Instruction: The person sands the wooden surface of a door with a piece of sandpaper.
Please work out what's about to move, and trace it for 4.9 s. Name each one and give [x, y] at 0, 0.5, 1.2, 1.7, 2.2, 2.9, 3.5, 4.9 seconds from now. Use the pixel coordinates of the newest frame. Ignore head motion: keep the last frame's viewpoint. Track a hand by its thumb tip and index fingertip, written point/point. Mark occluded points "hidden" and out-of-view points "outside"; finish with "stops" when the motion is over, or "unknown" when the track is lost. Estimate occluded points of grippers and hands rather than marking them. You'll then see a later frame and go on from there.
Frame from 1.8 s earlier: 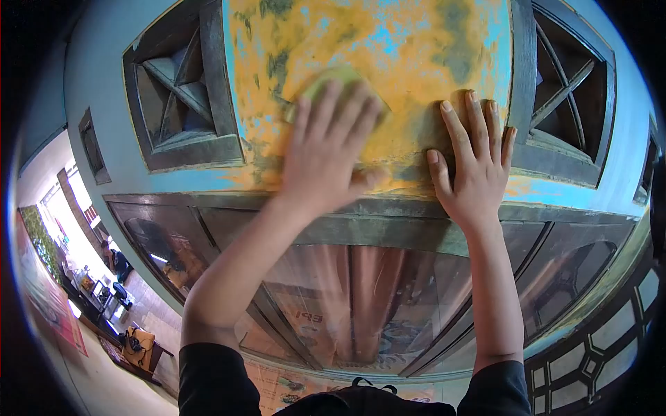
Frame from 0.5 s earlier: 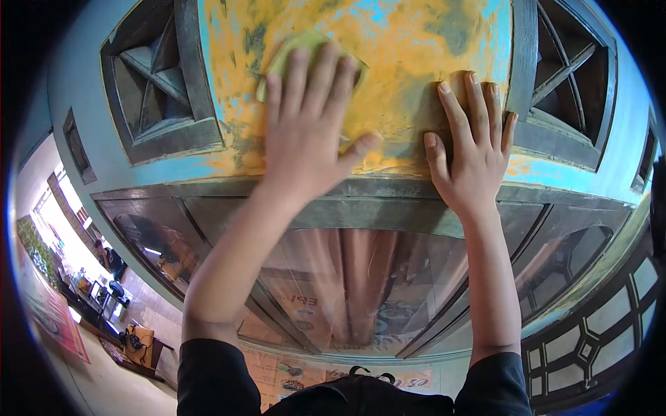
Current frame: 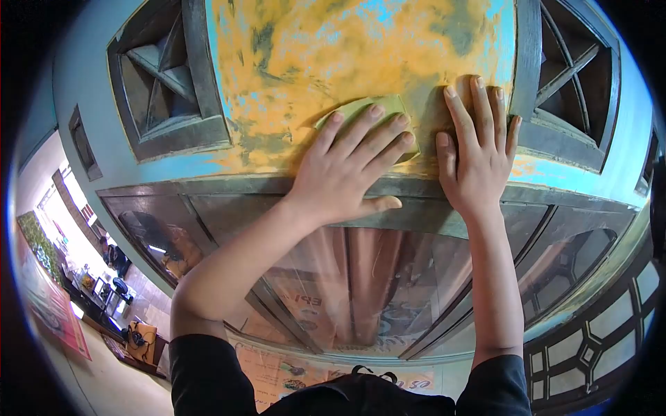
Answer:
olive-green sandpaper sheet: [367, 129] [347, 5] [390, 38] outside outside outside hidden [237, 109]
left hand: [400, 205]/[405, 138] [400, 79]/[385, 7] [411, 121]/[423, 50] outside outside outside outside [285, 145]/[248, 93]
right hand: [445, 131]/[446, 91] [465, 77]/[476, 33] [481, 38]/outside [493, 40]/outside [467, 46]/[471, 2] [467, 49]/[473, 5] [468, 49]/[470, 3] [381, 184]/[410, 142]

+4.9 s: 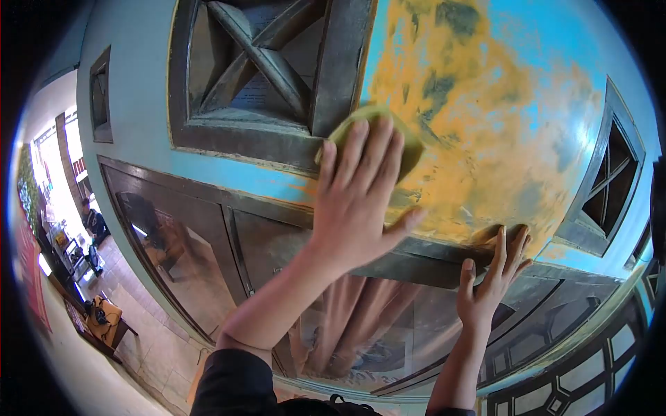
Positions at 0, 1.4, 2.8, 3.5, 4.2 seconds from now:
olive-green sandpaper sheet: [371, 146] [352, 129] hidden [397, 78] [429, 192]
left hand: [420, 208]/[393, 134] [405, 192]/[379, 119] [342, 227]/[342, 185] [339, 232]/[340, 190] [328, 244]/[321, 201]
right hand: [470, 256]/[503, 227] [443, 196]/[459, 154] unknown

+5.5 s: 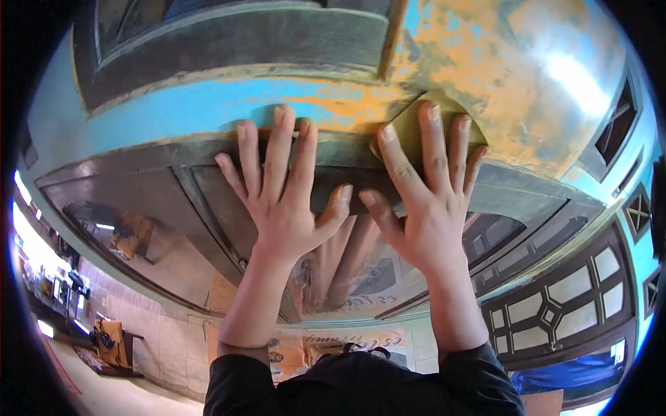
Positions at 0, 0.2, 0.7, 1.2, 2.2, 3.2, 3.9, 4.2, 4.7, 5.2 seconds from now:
olive-green sandpaper sheet: [430, 133] [416, 99] [419, 142] [413, 100] [525, 148] [560, 170] [578, 165] [610, 132] [608, 133] [611, 117]
left hand: [344, 183]/[301, 118] [347, 184]/[300, 121] [346, 187]/[301, 124] [346, 184]/[301, 122] [363, 185]/[324, 122] [478, 179]/[479, 115] [570, 124]/[585, 87] [581, 109]/[599, 82] [581, 108]/[601, 85] [583, 88]/[607, 70]
right hand: [364, 184]/[374, 124] [344, 170]/[352, 103] [343, 196]/[360, 131] [327, 170]/[343, 98] [473, 173]/[500, 130] [526, 184]/[545, 157] [555, 178]/[568, 149] [590, 142]/[599, 111] [586, 143]/[597, 114] [589, 132]/[600, 101]

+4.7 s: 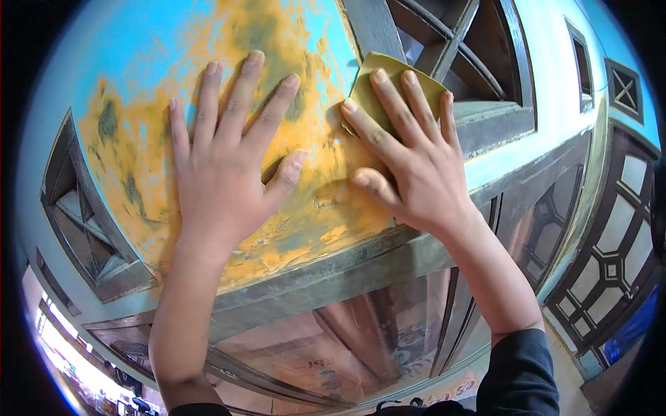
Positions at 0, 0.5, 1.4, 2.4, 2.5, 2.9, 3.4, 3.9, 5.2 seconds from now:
olive-green sandpaper sheet: [395, 98] [352, 83] [220, 57] [280, 158] [319, 108] [313, 44] [234, 145] [336, 29] [357, 128]
left hand: [287, 151]/[288, 82] [254, 140]/[255, 67] [150, 121]/[135, 68] [137, 120]/[123, 77] [136, 120]/[123, 77] unknown
right hand: [350, 169]/[346, 105] [323, 161]/[301, 103] [226, 150]/[194, 89] [290, 225]/[242, 192] [307, 180]/[272, 126] [297, 122]/[267, 63] [244, 217]/[201, 179] [342, 92]/[305, 52] [359, 183]/[324, 148]

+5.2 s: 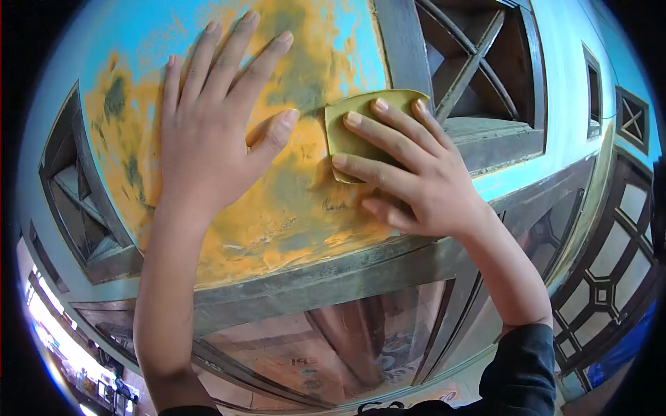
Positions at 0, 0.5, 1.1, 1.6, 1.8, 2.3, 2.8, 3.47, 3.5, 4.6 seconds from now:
olive-green sandpaper sheet: [376, 133] [374, 181] [466, 194] [475, 206] [461, 216] [497, 195] [513, 190] [483, 200] [494, 192] [339, 250]
left hand: [287, 112]/[283, 40] [295, 211]/[294, 145] [319, 239]/[329, 190] [367, 266]/[404, 230] [372, 264]/[408, 227] [399, 259]/[439, 222] [421, 251]/[460, 214] [377, 270]/[415, 229] [370, 272]/[406, 230] [225, 296]/[184, 266]
right hand: [371, 189]/[341, 150] [352, 242]/[333, 197] [425, 228]/[437, 193] [438, 241]/[450, 205] [426, 253]/[434, 218] [457, 232]/[472, 195] [480, 221]/[493, 187] [453, 234]/[466, 199] [461, 224]/[476, 191] [314, 294]/[316, 255]

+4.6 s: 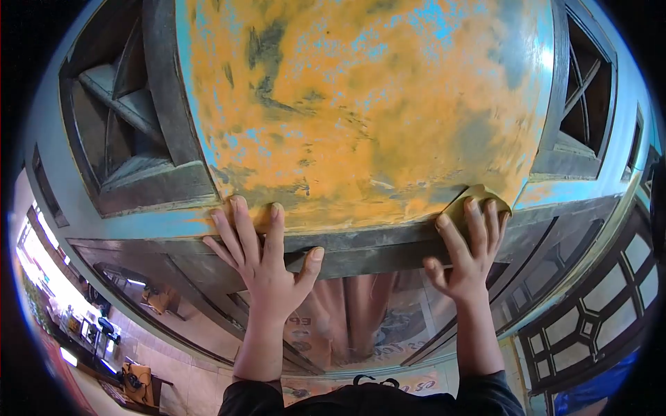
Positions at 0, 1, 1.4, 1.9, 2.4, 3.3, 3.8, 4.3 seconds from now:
olive-green sandpaper sheet: [475, 212] [415, 192] [335, 228] [407, 206] [504, 98] [397, 89] [492, 4] [523, 5]
left hand: [316, 247]/[271, 202] [297, 266]/[272, 223] [272, 259]/[241, 220] [276, 253]/[239, 208] [324, 226]/[311, 158] unknown
right hand: [433, 254]/[447, 213] [366, 238]/[379, 194] [315, 270]/[296, 236] [374, 247]/[362, 209] [435, 167]/[436, 118] [399, 179]/[352, 138] [441, 88]/[424, 27] [479, 63]/outside

